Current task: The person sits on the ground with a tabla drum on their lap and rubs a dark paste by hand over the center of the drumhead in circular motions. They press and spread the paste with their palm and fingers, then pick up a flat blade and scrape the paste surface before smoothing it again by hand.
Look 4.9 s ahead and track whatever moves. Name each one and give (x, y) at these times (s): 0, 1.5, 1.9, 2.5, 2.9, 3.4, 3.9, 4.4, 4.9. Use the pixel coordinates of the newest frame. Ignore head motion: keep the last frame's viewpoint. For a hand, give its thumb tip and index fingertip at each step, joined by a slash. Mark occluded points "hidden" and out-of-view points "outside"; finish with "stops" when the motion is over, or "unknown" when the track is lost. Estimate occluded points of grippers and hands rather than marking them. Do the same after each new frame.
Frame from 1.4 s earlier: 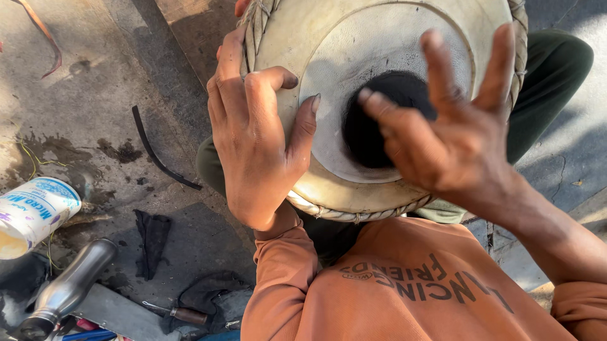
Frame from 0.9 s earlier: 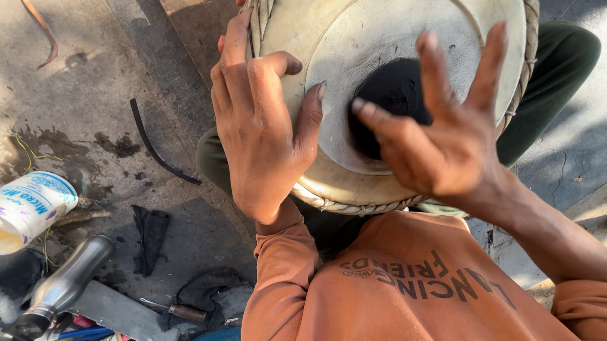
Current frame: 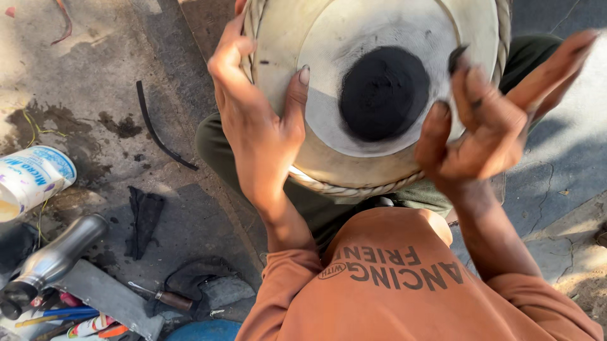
tabla drum with cream head and black center: (376, 68) hidden hidden (359, 72) (349, 88) (345, 83) (351, 80) (347, 79) (353, 86)
right hand: (433, 90)/(462, 60) (403, 106)/(376, 93) (408, 110)/(390, 94) (397, 115)/(379, 100) (399, 106)/(389, 80) (389, 95)/(380, 71) (410, 82)/(411, 59) (402, 49)/(389, 14) (379, 89)/(355, 76)

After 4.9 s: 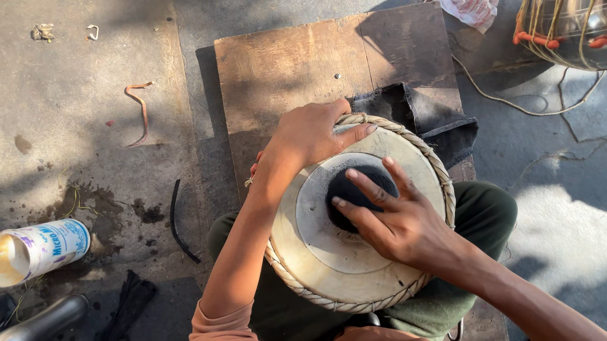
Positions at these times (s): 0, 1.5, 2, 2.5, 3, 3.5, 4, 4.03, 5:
tabla drum with cream head and black center: (355, 213) (354, 213) (354, 210) (369, 207) stops
left hand: (369, 132)/(343, 122) (367, 133)/(340, 122) (356, 116)/(333, 122) (366, 126)/(353, 109) (366, 125)/(353, 113) (364, 121)/(351, 105) stops
right hand: (375, 218)/(355, 207) (381, 226)/(372, 202) (394, 214)/(404, 195) (398, 227)/(374, 199) (376, 213)/(354, 196) (366, 210)/(348, 192) (362, 220)/(345, 207) (363, 214)/(346, 201) (375, 229)/(361, 209)

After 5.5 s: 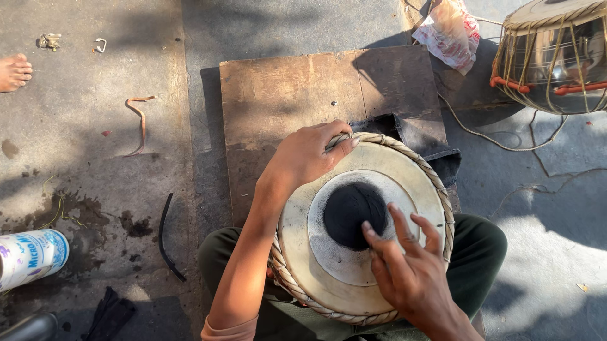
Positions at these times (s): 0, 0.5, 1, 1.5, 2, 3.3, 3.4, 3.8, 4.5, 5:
flat curved metal blade: (160, 240) (160, 240) (160, 240) (160, 240) (160, 240) (160, 240) (160, 240) (160, 240) (158, 238) (436, 316)
left hand: (353, 144)/(346, 135) (348, 141)/(345, 133) (333, 149)/(312, 113) (341, 156)/(331, 134) (341, 154)/(328, 135) (339, 154)/(327, 136) (335, 153)/(326, 136) (196, 171)/(189, 167) (162, 268)/(166, 274) outside/(356, 317)
right hand: (369, 244)/(361, 223) (388, 235)/(387, 221) (385, 233)/(375, 209) (361, 251)/(343, 234) (362, 263)/(348, 243) (360, 259)/(350, 244) (362, 246)/(354, 231) (421, 323)/(425, 250) (399, 311)/(425, 272) (430, 336)/(409, 285)

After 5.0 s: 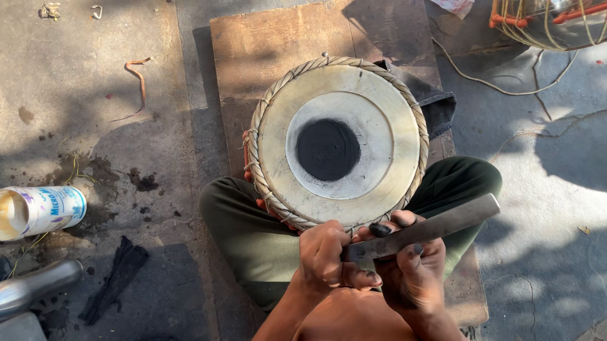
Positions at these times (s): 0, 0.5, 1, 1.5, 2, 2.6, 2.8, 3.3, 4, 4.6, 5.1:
flat curved metal blade: (413, 234) (437, 234) (441, 232) (438, 255) (416, 233) (387, 237) (359, 215) (270, 209) (274, 206) (291, 206) (285, 186)
dark denim cloth holding paste: (422, 97) (422, 97) (422, 97) (422, 97) (422, 97) (422, 97) (422, 97) (403, 106) (404, 98) (401, 97) (408, 92)
left hand: (379, 281)/(343, 246) (382, 264)/(354, 240) (385, 254)/(361, 237) (376, 257)/(349, 229) (388, 242)/(346, 210) (387, 255)/(331, 225) (333, 232)/(276, 217) (229, 237)/(202, 230) (236, 236)/(213, 228) (256, 239)/(232, 227) (248, 225)/(232, 223)
right hand: (406, 251)/(390, 212) (416, 252)/(467, 201) (423, 243)/(452, 186) (424, 273)/(395, 204) (447, 242)/(496, 223) (424, 234)/(422, 224) (456, 187)/(445, 182) (421, 115)/(417, 115) (409, 87)/(406, 78) (415, 88)/(407, 79) (446, 55)/(435, 59)

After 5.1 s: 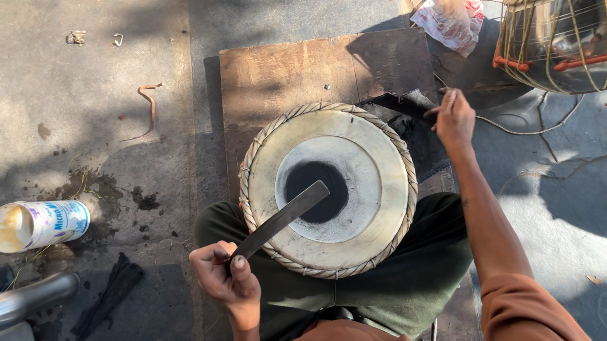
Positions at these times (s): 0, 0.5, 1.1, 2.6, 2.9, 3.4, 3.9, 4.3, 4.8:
flat curved metal blade: (273, 224) (328, 214) (327, 158) (352, 212) (372, 216) (394, 217) (407, 221) (419, 231) (408, 240)
left hand: (238, 258)/(224, 252) (303, 235)/(279, 233) (290, 185)/(296, 160) (337, 243)/(341, 239) (359, 247)/(360, 244) (377, 259)/(377, 256) (392, 271)/(384, 270) (397, 283)/(389, 278) (396, 280)/(386, 279)
right hand: (448, 93)/(438, 95) (389, 201)/(391, 195) (369, 176)/(354, 156) (394, 230)/(380, 211) (377, 241)/(366, 229) (400, 234)/(392, 227) (426, 220)/(415, 215) (444, 213)/(439, 217) (470, 186)/(463, 187)

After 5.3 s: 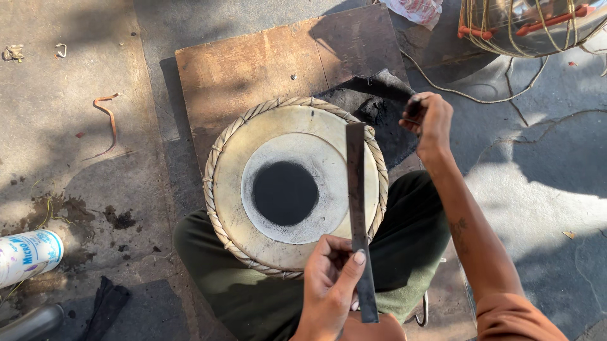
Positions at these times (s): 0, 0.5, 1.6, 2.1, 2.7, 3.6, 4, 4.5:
flat curved metal blade: (358, 223) (270, 210) (306, 212) (356, 234) (368, 254) (363, 231) (376, 249) (355, 246)
left hand: (359, 253)/(353, 251) (281, 247)/(273, 244) (310, 252)/(304, 250) (348, 277)/(341, 275) (361, 289)/(354, 286) (355, 265)/(350, 264) (360, 287)/(356, 280) (343, 277)/(341, 271)
right hand: (426, 104)/(415, 103) (387, 104)/(384, 92) (434, 154)/(430, 143) (370, 231)/(359, 230) (460, 171)/(435, 162) (364, 220)/(395, 167) (406, 187)/(463, 157) (437, 118)/(449, 108)

